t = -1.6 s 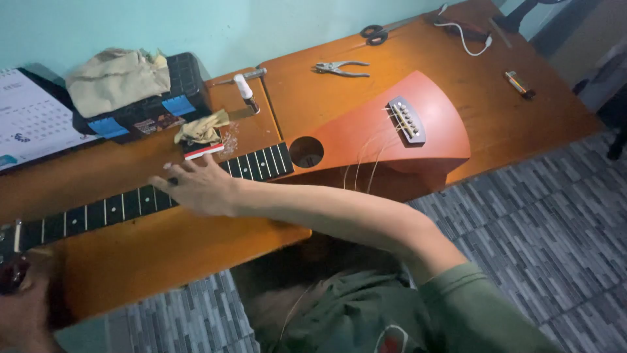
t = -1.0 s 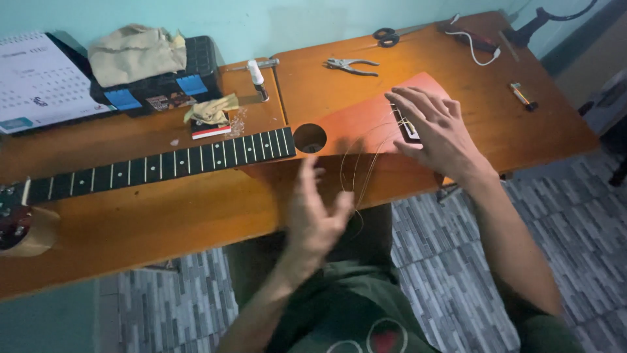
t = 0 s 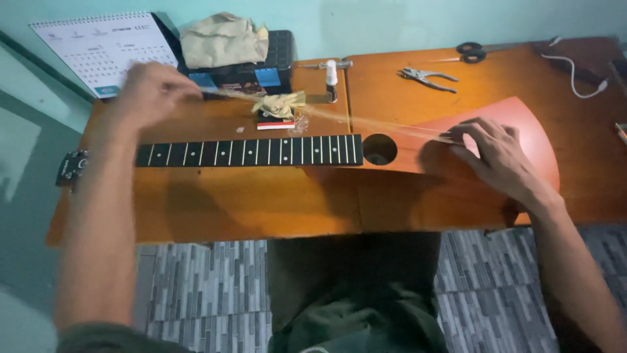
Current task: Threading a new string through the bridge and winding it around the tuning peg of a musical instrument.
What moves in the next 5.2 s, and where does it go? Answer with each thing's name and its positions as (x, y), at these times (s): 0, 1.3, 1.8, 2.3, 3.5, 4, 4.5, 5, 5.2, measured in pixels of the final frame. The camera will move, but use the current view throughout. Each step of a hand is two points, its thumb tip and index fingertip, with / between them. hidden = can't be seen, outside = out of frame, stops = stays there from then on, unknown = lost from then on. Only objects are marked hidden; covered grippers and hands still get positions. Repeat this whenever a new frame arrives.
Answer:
thick bronze guitar string: (284, 110) (315, 106) hidden hidden hidden (406, 145) (413, 147) stops
bunch of loose guitar strings: (304, 111) (316, 119) stops
clear-handled screwdriver: hidden (431, 16) outside (551, 135) (484, 131) (438, 135) (474, 148) hidden hidden
left hand: (193, 93)/(199, 93) (320, 133)/(340, 122) (477, 147)/(488, 151) (476, 157)/(474, 153) (476, 148)/(470, 152) (426, 149)/(423, 148) (426, 149)/(427, 150) (430, 149)/(427, 149) (431, 148)/(427, 149)
right hand: (454, 147)/(449, 136) (482, 27)/(467, 21) (614, 114)/(625, 109) (536, 137)/(545, 130) (496, 146)/(494, 133) (453, 170)/(449, 136) (505, 146)/(488, 132) (530, 135)/(532, 131) (525, 131)/(524, 131)

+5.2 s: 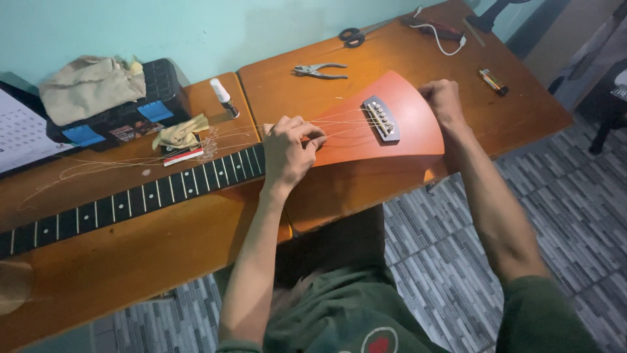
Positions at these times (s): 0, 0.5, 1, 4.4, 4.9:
thick bronze guitar string: (313, 140) (314, 141) (317, 141) hidden (60, 231)
bunch of loose guitar strings: (225, 138) (225, 138) (225, 138) (225, 138) (137, 185)
small white bridge pin: (391, 131) (389, 129) (393, 114) (260, 114) (260, 114)
left hand: (327, 139)/(324, 141) (326, 139)/(323, 141) (327, 138)/(322, 137) (192, 128)/(208, 120) outside
right hand: (412, 97)/(411, 98) (392, 126)/(392, 118) (400, 104)/(396, 109) unknown

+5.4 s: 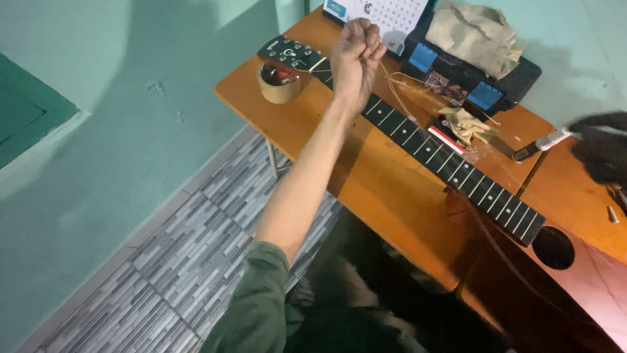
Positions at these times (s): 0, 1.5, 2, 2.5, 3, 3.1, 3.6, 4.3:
thick bronze guitar string: (402, 106) (377, 49) (363, 46) (347, 51) (348, 53) (348, 55) (345, 67) (344, 38)
bunch of loose guitar strings: (419, 126) (420, 87) (391, 82) (392, 87) (399, 98) (404, 105) (403, 105) (406, 98)
left hand: (366, 30)/(370, 29) (369, 32)/(366, 31) (366, 43)/(361, 42) (354, 54)/(357, 49) (355, 55)/(359, 53) (354, 56)/(359, 53) (370, 60)/(371, 39) (362, 53)/(369, 35)
right hand: (552, 126)/(554, 118) (389, 75)/(391, 70) (389, 46)/(387, 36) (370, 60)/(387, 10) (386, 55)/(380, 45) (382, 55)/(378, 43) (377, 59)/(368, 34) (459, 8)/(474, 7)

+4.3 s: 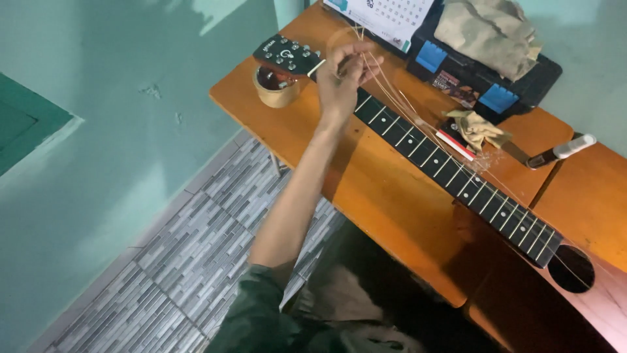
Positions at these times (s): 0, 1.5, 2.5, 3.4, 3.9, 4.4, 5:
thick bronze guitar string: (338, 44) (349, 55) (326, 74) (321, 89) (317, 117) (330, 93) (343, 95)
bunch of loose guitar strings: (407, 106) (412, 105) (419, 76) (412, 101) (413, 101) (444, 87) (431, 108)
left hand: (359, 60)/(366, 41) (376, 84)/(364, 69) (350, 95)/(347, 92) (362, 100)/(366, 88) (374, 84)/(373, 81) (339, 89)/(339, 90) (358, 89)/(358, 91)
right hand: (466, 12)/(483, 10) (374, 65)/(396, 40) outside/(440, 20) (385, 75)/(380, 70) (387, 70)/(384, 62) (421, 25)/(420, 31) (372, 67)/(366, 70)

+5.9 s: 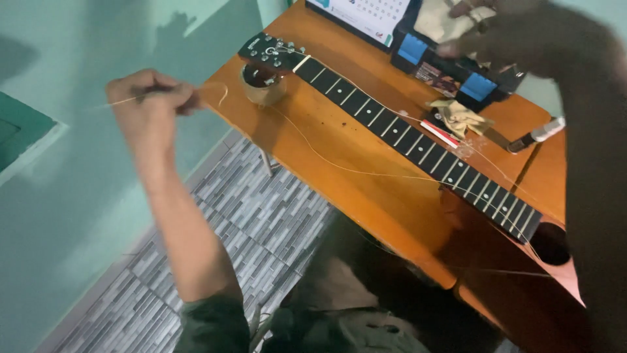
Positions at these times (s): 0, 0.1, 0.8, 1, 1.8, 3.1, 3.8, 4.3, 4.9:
thick bronze guitar string: (162, 92) (161, 121) (377, 227) (461, 269) (429, 302) (424, 342) (468, 198) (570, 280) (578, 276)
left hand: (192, 91)/(193, 91) (200, 120)/(198, 125) (469, 302)/(494, 278) (433, 296)/(421, 317) (463, 253)/(459, 290) (510, 270)/(494, 300) (426, 141)/(440, 164) (523, 288)/(535, 325) (532, 283)/(560, 305)
right hand: (448, 52)/(459, 9) (514, 36)/(491, 5) outside/(615, 233) outside (496, 305)/(490, 268) outside/(585, 203) (601, 350)/outside outside/(591, 285) outside/(613, 288)

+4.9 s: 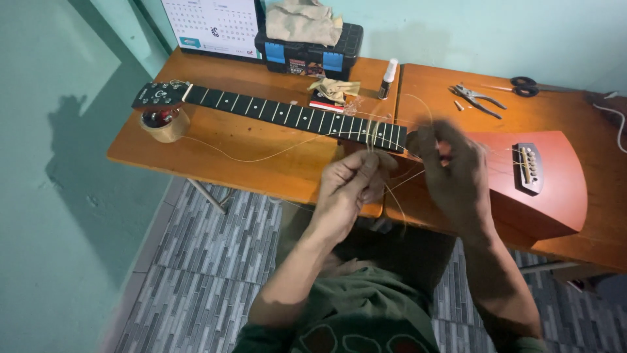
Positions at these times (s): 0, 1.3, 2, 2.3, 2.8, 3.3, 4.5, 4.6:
thick bronze guitar string: (392, 137) (358, 131) (322, 136) (328, 136) (383, 207) (380, 196) (389, 183) (389, 180)
left hand: (374, 157)/(392, 161) (339, 149)/(354, 151) (302, 143)/(309, 129) (311, 146)/(320, 137) (363, 173)/(377, 179) (354, 178)/(365, 178) (359, 184)/(370, 190) (357, 183)/(369, 191)
right hand: (417, 125)/(412, 134) (396, 228)/(364, 217) (587, 166)/(577, 168) (501, 182)/(509, 166) (404, 191)/(397, 168) (472, 152)/(463, 153) (400, 169)/(391, 164) (403, 163)/(394, 161)

